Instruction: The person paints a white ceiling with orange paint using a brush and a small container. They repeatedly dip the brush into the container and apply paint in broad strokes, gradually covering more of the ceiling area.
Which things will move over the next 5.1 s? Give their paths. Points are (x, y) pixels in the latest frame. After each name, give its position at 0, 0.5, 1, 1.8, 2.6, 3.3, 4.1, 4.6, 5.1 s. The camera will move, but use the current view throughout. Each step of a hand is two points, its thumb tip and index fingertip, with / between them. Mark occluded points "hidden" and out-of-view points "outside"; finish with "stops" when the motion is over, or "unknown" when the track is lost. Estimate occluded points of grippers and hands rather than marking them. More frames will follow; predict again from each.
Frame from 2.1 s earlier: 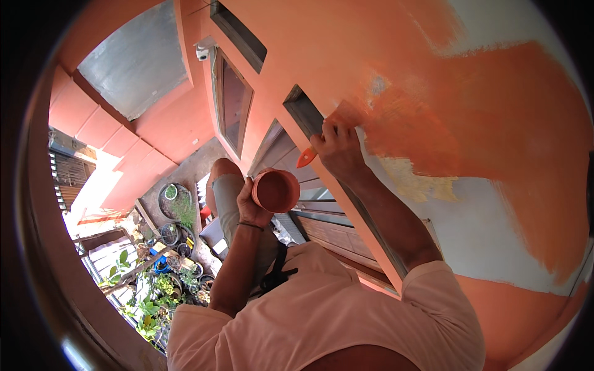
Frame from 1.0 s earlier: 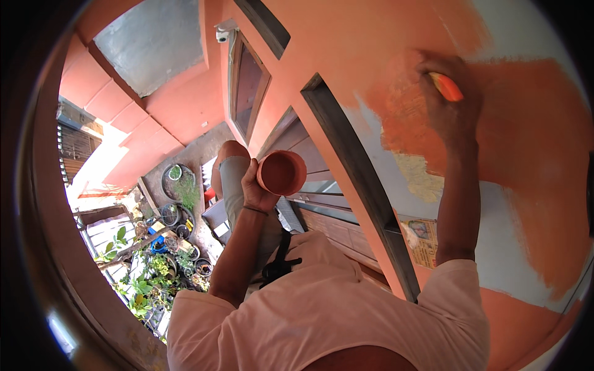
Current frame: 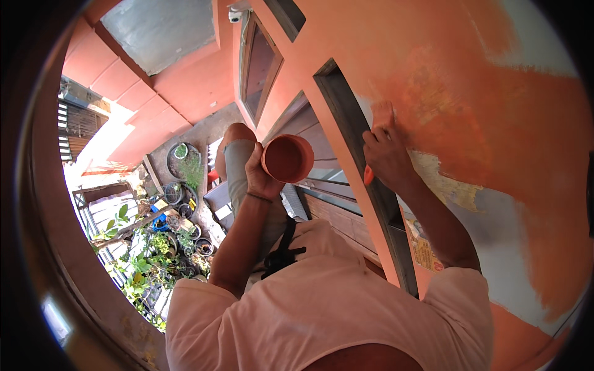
small round orange paint container: (288, 159) (302, 156) (368, 180) (389, 204) (396, 210) (399, 212) (394, 205) (397, 213) (393, 205)
paintbrush with orange-tipped handle: (379, 137) (433, 205) (449, 238) (457, 262) (454, 255) (443, 246) (449, 245) (442, 245) (450, 245)
left hand: (251, 144)/(279, 137) (269, 135)/(296, 133) (348, 146)/(373, 156) (379, 165)/(400, 182) (384, 169)/(403, 183) (391, 173)/(403, 180) (386, 170)/(398, 177) (390, 173)/(400, 178) (385, 169)/(398, 175)
right hand: (374, 152)/(375, 150) (436, 208)/(440, 206) (457, 254)/(466, 244) (454, 271)/(466, 265) (453, 261)/(463, 257) (434, 240)/(447, 236) (456, 246)/(458, 243) (435, 239)/(445, 237) (452, 244)/(457, 241)

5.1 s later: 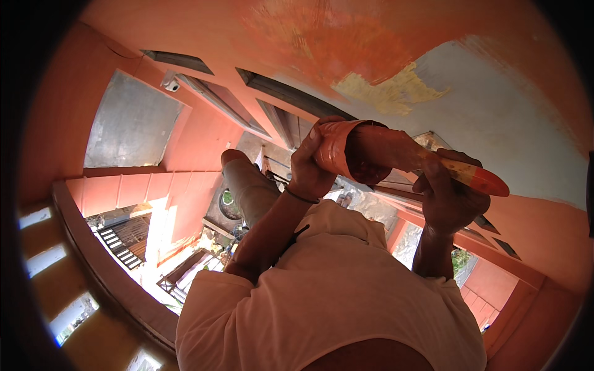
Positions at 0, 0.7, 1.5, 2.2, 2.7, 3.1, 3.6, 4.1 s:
small round orange paint container: (351, 151) (352, 143) (362, 129) (374, 156) (363, 155) (356, 154) (353, 153) (344, 156)
paintbrush with orange-tipped handle: (427, 160) (426, 162) (481, 165) hidden hidden hidden hidden hidden
left hand: (308, 127)/(341, 118) (304, 122)/(340, 117) (332, 112)/(367, 101) (335, 129)/(371, 124) (321, 130)/(361, 122) (313, 131)/(353, 122) (308, 131)/(350, 123) (297, 137)/(342, 127)
right hand: (428, 159)/(436, 150) (455, 166)/(449, 152) (490, 190)/(502, 182) unknown

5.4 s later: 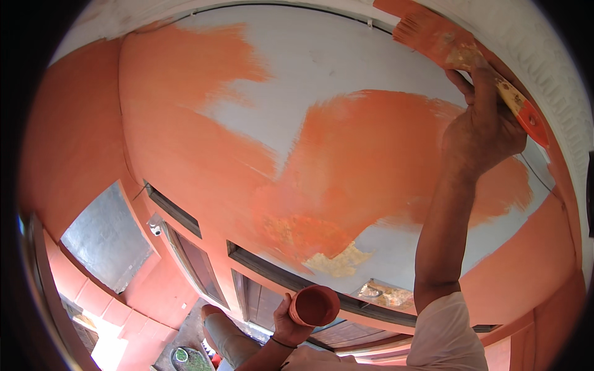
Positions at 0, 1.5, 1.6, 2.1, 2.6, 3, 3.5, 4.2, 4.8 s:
small round orange paint container: (315, 306) (304, 302) (303, 301) (298, 299) (291, 299) (282, 302) (269, 303) (252, 304) (264, 301)
paintbrush with orange-tipped handle: (469, 63) (533, 161) (530, 154) (504, 111) (444, 64) (379, 29) (303, 10) (260, 18) (329, 5)
left hand: (282, 294)/(311, 288) (275, 289)/(301, 282) (276, 288)/(300, 281) (270, 287)/(294, 281) (261, 288)/(286, 280) (250, 292)/(275, 282) (237, 297)/(261, 285) (221, 300)/(243, 286) (229, 296)/(252, 285)
right hand: (482, 59)/(481, 54) (531, 154)/(536, 147) (526, 148)/(531, 139) (488, 110)/(498, 94) (440, 62)/(444, 45) (388, 28)/(386, 14) (303, 9)/(302, 1) (246, 11)/(242, 7) outside

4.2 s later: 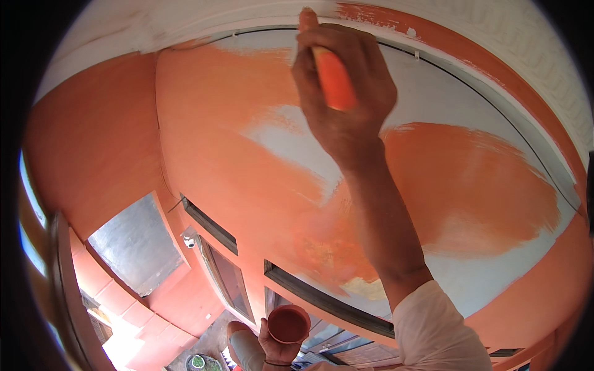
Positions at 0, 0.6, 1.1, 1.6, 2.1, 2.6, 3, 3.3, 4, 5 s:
small round orange paint container: (288, 325) (301, 322) (301, 322) (304, 326) (301, 324) (301, 323) (306, 322) (304, 324) (310, 325) (302, 323)
paintbrush with orange-tipped handle: (321, 54) (384, 43) (428, 53) (493, 118) (404, 86) (400, 56) (461, 58) (307, 34) (441, 54) (400, 164)
left hand: (257, 319)/(281, 307) (266, 315)/(290, 306) (268, 316)/(291, 306) (270, 319)/(293, 309) (266, 319)/(291, 308) (266, 317)/(291, 306) (273, 316)/(300, 306) (271, 317)/(298, 308) (276, 319)/(305, 309) (269, 317)/(292, 305)
right hand: (306, 44)/(304, 42) (368, 36)/(381, 33) (416, 41)/(422, 46) (488, 106)/(502, 110) (387, 94)/(384, 82) (389, 50)/(382, 41) (439, 55)/(441, 49) (336, 43)/(309, 28) (428, 39)/(433, 34) (385, 161)/(405, 158)

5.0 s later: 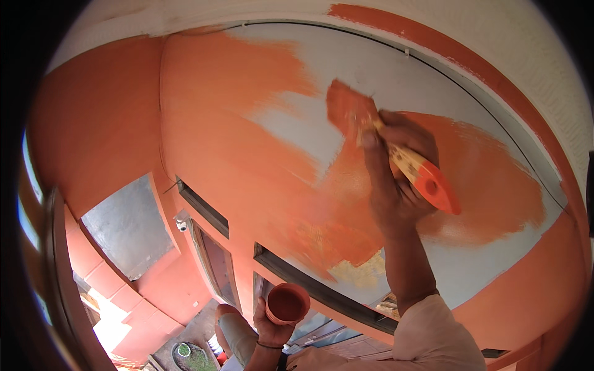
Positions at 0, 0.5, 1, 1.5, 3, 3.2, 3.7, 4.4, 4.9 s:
small round orange paint container: (287, 304) (279, 307) (279, 316) (307, 316) (317, 337) (315, 337) (312, 344) (286, 335) (270, 330)
paintbrush with orange-tipped handle: (381, 137) (399, 274) (323, 300) (287, 304) (300, 319) (299, 320) (302, 322) (281, 314) (276, 311)
left hand: (255, 297)/(278, 287) (251, 301)/(271, 290) (249, 305)/(273, 298) (278, 307)/(292, 305) (72, 316)/(49, 281) (71, 318)/(48, 284) (71, 316)/(49, 280) (72, 320)/(47, 283) (129, 339)/(123, 335)
right hand: (368, 136)/(384, 131) (416, 274)/(414, 268) (318, 306)/(318, 295) (299, 317)/(297, 302) (315, 316)/(306, 315) (314, 317)/(304, 316) (318, 324)/(308, 321) (290, 321)/(285, 316) (287, 313)/(278, 311)

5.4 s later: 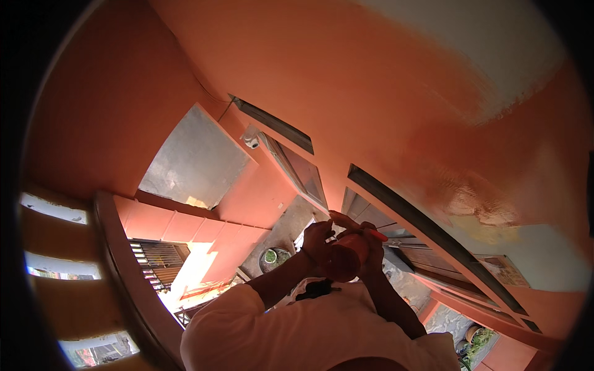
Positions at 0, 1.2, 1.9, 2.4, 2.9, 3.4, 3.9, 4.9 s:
small round orange paint container: (346, 257) (369, 254) (354, 262) (355, 264) (377, 246) (366, 249) (365, 243) (410, 255)
paintbrush with orange-tipped handle: (358, 227) (360, 219) (358, 225) (371, 237) (400, 244) (393, 256) (410, 270) (453, 325)
left hand: (330, 223)/(331, 222) (314, 137)/(327, 133) (315, 144)/(325, 147) (315, 144)/(322, 142) (355, 222)/(360, 214) (368, 265)/(382, 251) (373, 247)/(379, 247) (418, 223)/(432, 245)
right hand: (371, 230)/(362, 224) (378, 224)/(368, 220) (367, 235)/(362, 230) (383, 253)/(377, 244) (406, 252)/(402, 247) (387, 249)/(395, 247) (414, 271)/(418, 268) (456, 345)/(466, 341)

